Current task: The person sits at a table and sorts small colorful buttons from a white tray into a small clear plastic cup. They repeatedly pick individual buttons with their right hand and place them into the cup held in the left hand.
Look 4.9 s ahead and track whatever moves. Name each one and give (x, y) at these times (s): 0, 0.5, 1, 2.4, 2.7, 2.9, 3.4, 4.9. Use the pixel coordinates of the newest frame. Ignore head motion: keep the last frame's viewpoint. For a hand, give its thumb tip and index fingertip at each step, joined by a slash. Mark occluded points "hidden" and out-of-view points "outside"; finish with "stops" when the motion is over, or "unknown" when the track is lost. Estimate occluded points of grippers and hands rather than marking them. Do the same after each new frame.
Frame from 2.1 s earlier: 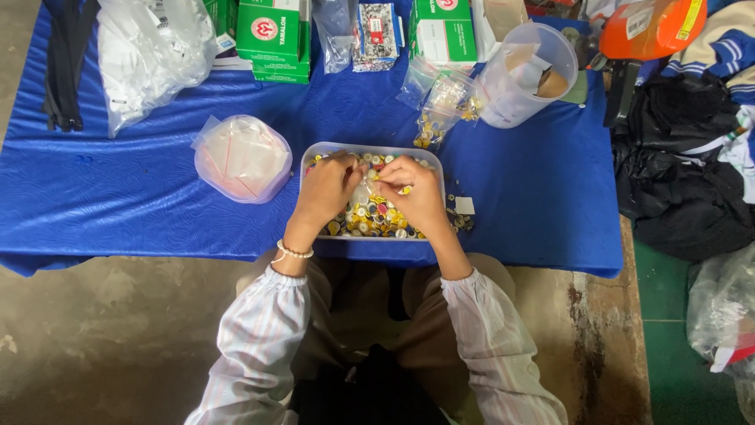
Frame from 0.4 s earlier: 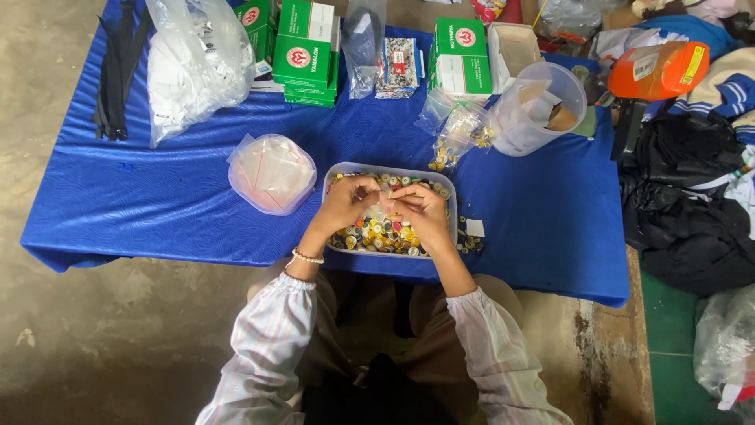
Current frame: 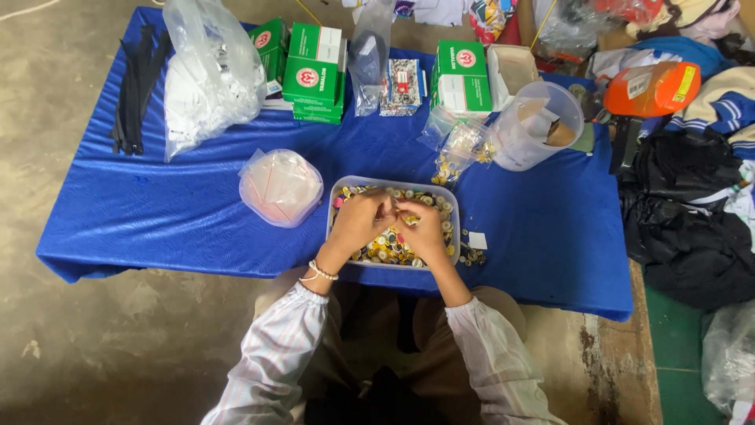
small clear plastic bag: (393, 211) (387, 206) (381, 203) (354, 196) (366, 201) (372, 204) (355, 193) (356, 197)
small handful of buttons: (410, 220) (417, 216) (424, 211) hidden hidden (421, 205) hidden hidden
left hand: (393, 217)/(384, 217) (362, 206)/(376, 196) (356, 199)/(367, 192) (363, 218)/(358, 183) (372, 222)/(370, 189) (379, 224)/(374, 192) (372, 213)/(358, 180) (370, 217)/(361, 182)
right hand: (395, 211)/(389, 204) (399, 212)/(405, 201) (406, 211)/(402, 202) (387, 209)/(386, 207) (399, 200)/(398, 194) (387, 205)/(387, 195) (388, 219)/(387, 214) (392, 217)/(391, 214)

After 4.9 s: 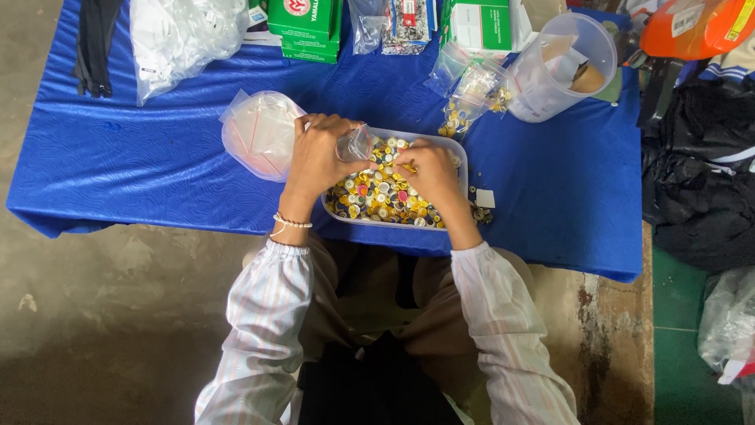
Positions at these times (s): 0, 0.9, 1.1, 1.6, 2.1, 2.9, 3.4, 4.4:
right hand: (395, 170)/(393, 167) (383, 169)/(383, 169) (393, 158)/(389, 158) (380, 165)/(378, 163) (385, 162)/(387, 161) (394, 161)/(395, 160) (386, 170)/(383, 167) (378, 176)/(377, 172)

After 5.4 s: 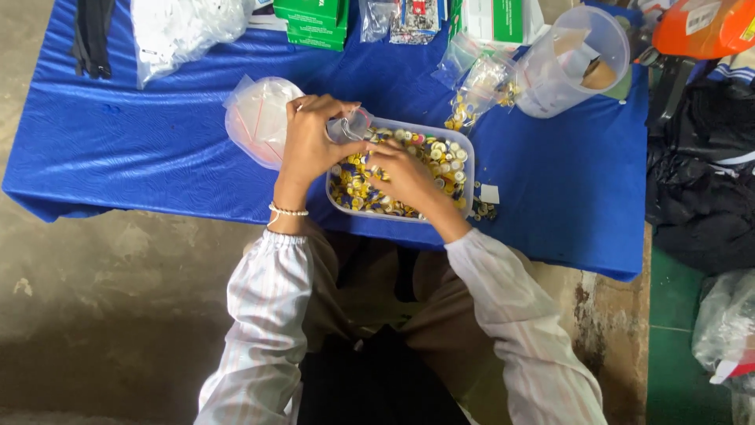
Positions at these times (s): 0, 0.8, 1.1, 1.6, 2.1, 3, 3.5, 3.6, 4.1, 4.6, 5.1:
small clear plastic bag: (349, 126) (361, 136) (372, 144) (372, 144) (369, 143) (384, 155) (375, 143) (375, 142) (375, 144) (384, 153) (377, 144)
left hand: (368, 152)/(359, 109) (377, 158)/(372, 119) (383, 167)/(381, 131) (379, 168)/(378, 130) (380, 167)/(375, 130) (387, 178)/(391, 142) (388, 167)/(379, 129) (389, 167)/(381, 128) (388, 170)/(381, 131) (394, 177)/(394, 141) (390, 168)/(383, 130)
right hand: (371, 175)/(368, 171) (391, 174)/(391, 173) (398, 149)/(404, 145) (392, 175)/(390, 164) (396, 184)/(393, 175) (397, 158)/(405, 153) (393, 187)/(391, 183) (391, 191)/(389, 185) (407, 168)/(410, 160) (405, 158)/(409, 151) (411, 175)/(408, 175)

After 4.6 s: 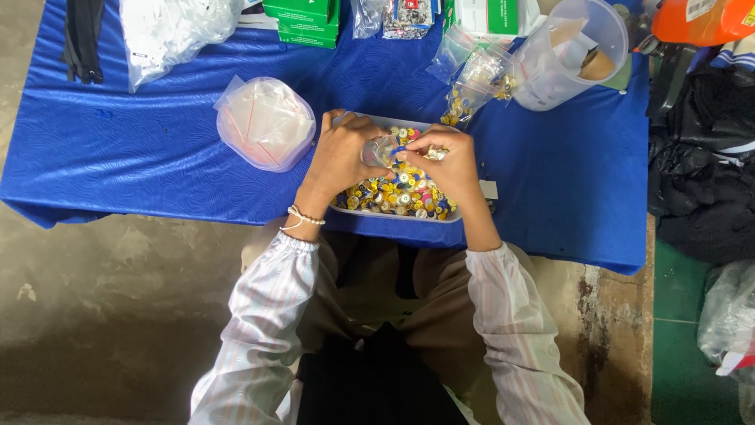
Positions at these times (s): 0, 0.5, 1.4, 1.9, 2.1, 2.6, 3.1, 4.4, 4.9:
small clear plastic bag: (379, 151) (371, 143) (377, 149) (366, 138) (365, 141) (367, 142) (365, 140) (379, 150) (396, 163)
left hand: (389, 176)/(388, 139) (384, 167)/(376, 128) (385, 173)/(385, 136) (381, 162)/(374, 124) (378, 165)/(372, 127) (380, 162)/(371, 129) (376, 162)/(366, 128) (386, 172)/(383, 138) (403, 185)/(401, 153)
right hand: (400, 156)/(403, 149) (407, 173)/(403, 173) (397, 145)/(395, 132) (396, 162)/(396, 156) (394, 160)/(397, 151) (402, 136)/(403, 132) (401, 146)/(401, 140) (439, 159)/(434, 150) (404, 159)/(405, 148)

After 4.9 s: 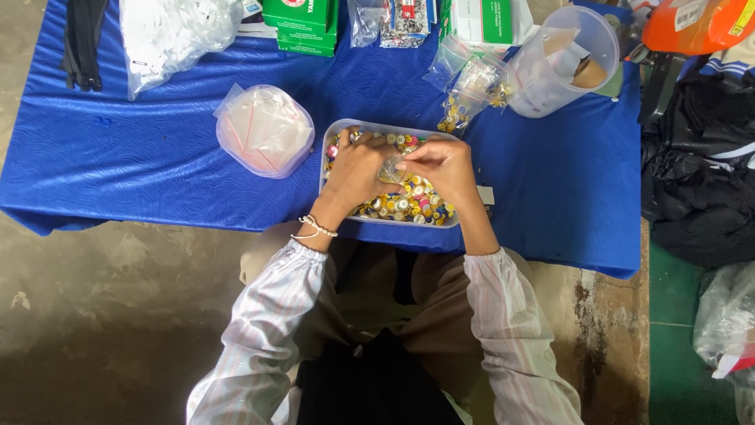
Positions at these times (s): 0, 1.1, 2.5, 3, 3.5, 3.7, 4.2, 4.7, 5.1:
small clear plastic bag: (393, 169) (385, 162) (377, 156) (384, 165) (369, 152) (368, 150) (368, 150) (369, 147) (363, 144)
small handful of buttons: hidden hidden (439, 172) (423, 167) hidden hidden hidden (427, 158) (418, 158)
left hand: (400, 191)/(397, 159) (390, 183)/(390, 151) (388, 179)/(384, 144) (391, 186)/(389, 152) (383, 176)/(376, 139) (382, 175)/(376, 138) (381, 175)/(374, 139) (382, 172)/(374, 139) (372, 165)/(365, 133)
right hand: (400, 165)/(401, 154) (412, 182)/(410, 178) (413, 179)/(409, 174) (393, 165)/(391, 153) (401, 171)/(400, 165) (400, 165)/(400, 165) (418, 149)/(411, 144) (404, 161)/(403, 148) (379, 168)/(378, 164)

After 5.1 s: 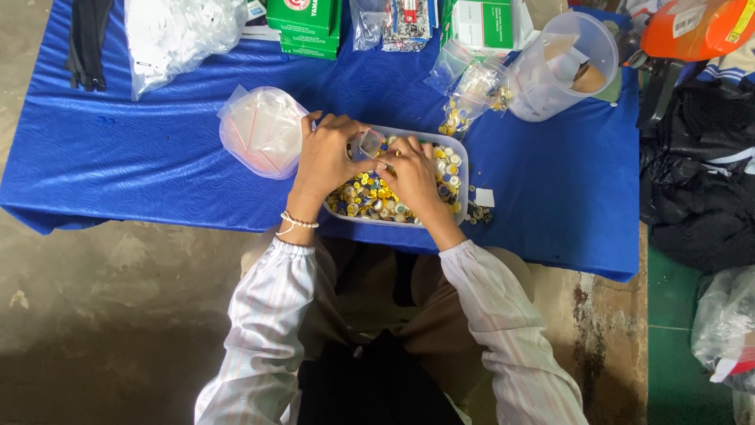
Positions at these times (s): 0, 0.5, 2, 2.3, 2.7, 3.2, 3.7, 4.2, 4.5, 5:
small handful of buttons: (420, 159) (410, 159) hidden (411, 162) (408, 164) (404, 165) hidden hidden hidden hidden
right hand: (381, 168)/(380, 165) (385, 160)/(388, 154) (389, 150)/(387, 143) (385, 159)/(381, 156) (362, 184)/(360, 177) (375, 168)/(374, 164) (402, 161)/(402, 153) (385, 148)/(386, 135) (369, 180)/(370, 177) (376, 178)/(381, 172)

